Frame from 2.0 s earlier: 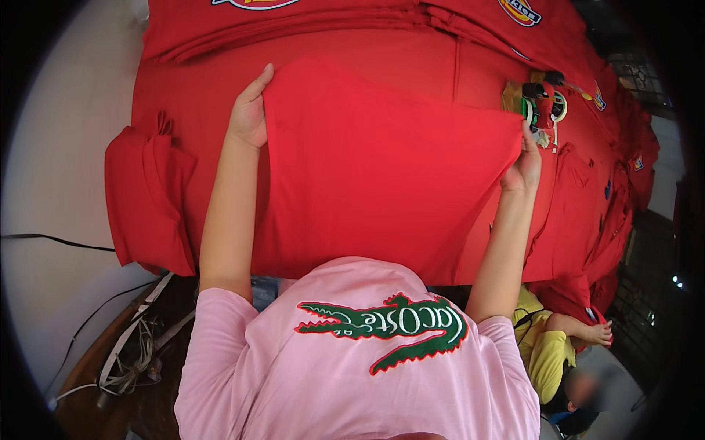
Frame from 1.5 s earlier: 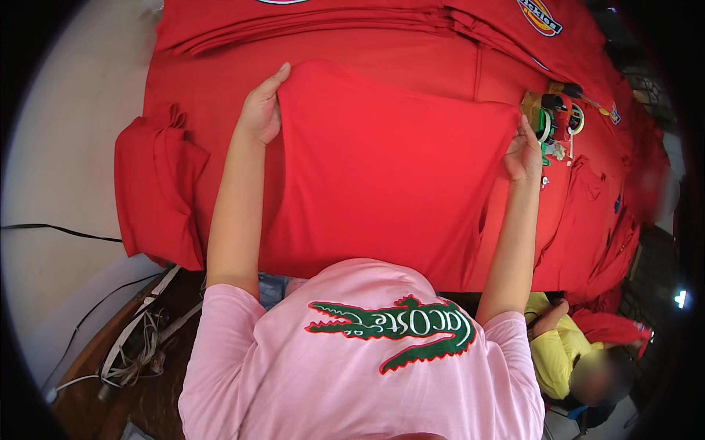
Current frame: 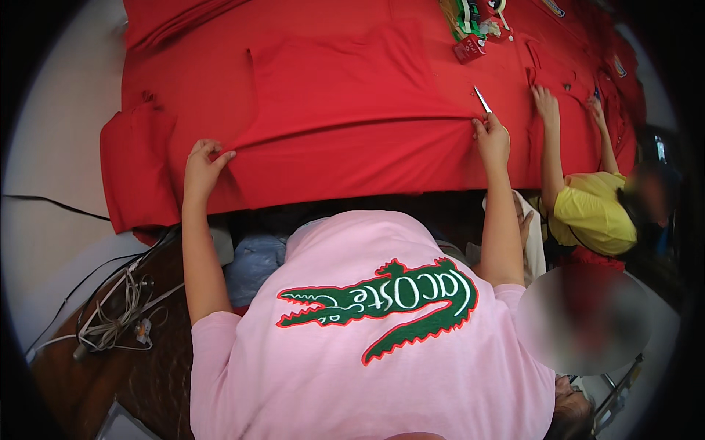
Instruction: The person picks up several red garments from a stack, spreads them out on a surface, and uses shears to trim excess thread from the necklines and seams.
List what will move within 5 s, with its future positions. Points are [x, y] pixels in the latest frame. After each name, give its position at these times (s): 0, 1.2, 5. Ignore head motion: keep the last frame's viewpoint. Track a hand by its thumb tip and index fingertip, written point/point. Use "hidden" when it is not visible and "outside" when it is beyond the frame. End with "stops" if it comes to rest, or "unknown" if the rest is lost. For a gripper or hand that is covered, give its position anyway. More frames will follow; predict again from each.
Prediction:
red T-shirt: [347, 119] [363, 79] [406, 69]
left hand: [231, 153]/[219, 150] [308, 156]/[307, 125] unknown
right hand: [474, 122]/[479, 121] [334, 189]/[329, 165] [443, 131]/[449, 116]

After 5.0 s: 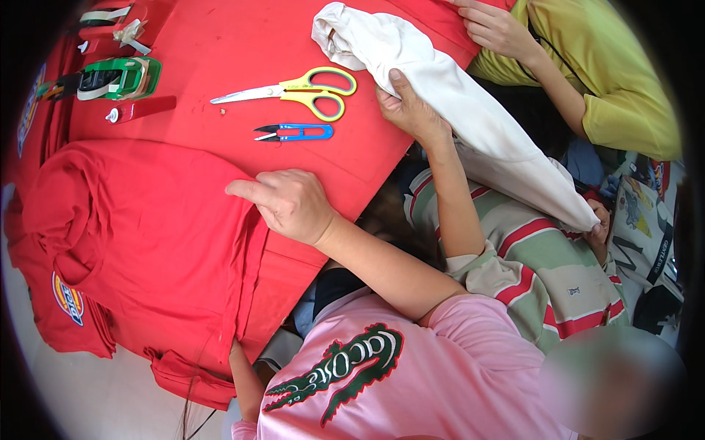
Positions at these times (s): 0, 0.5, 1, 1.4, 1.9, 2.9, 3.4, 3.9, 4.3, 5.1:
red T-shirt: [154, 242] [145, 262] [162, 261] [177, 269] [180, 305] [188, 308] [195, 304] [178, 293] [161, 273] [162, 268]
right hand: [259, 195]/[234, 188] [265, 185]/[244, 189] [305, 118]/[287, 128] [324, 125]/[310, 132] [200, 204]/[185, 199] [232, 329]/[182, 317] [203, 310]/[161, 290] [214, 249]/[180, 221] [158, 282]/[136, 277] [117, 236]/[96, 222]

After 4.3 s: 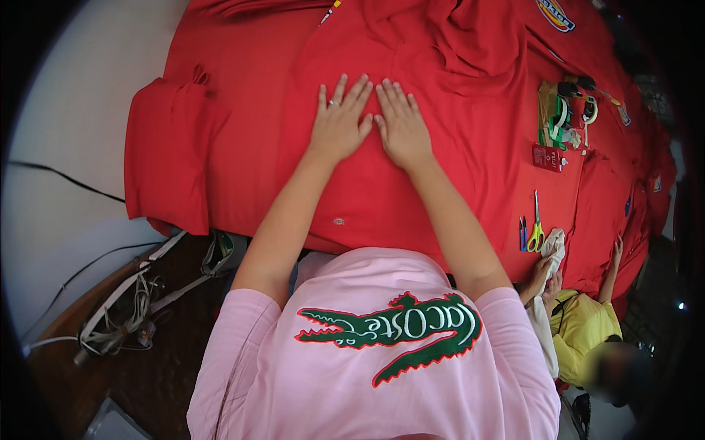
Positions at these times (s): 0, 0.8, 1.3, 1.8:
red T-shirt: [402, 126] [397, 123] [378, 154] [432, 168]
left hand: [370, 115]/[368, 82] [344, 71]/[332, 41] [290, 164]/[269, 140] [352, 237]/[350, 226]
right hand: [379, 116]/[382, 86] [426, 73]/[440, 49] [464, 180]/[483, 159] [344, 180]/[371, 147]

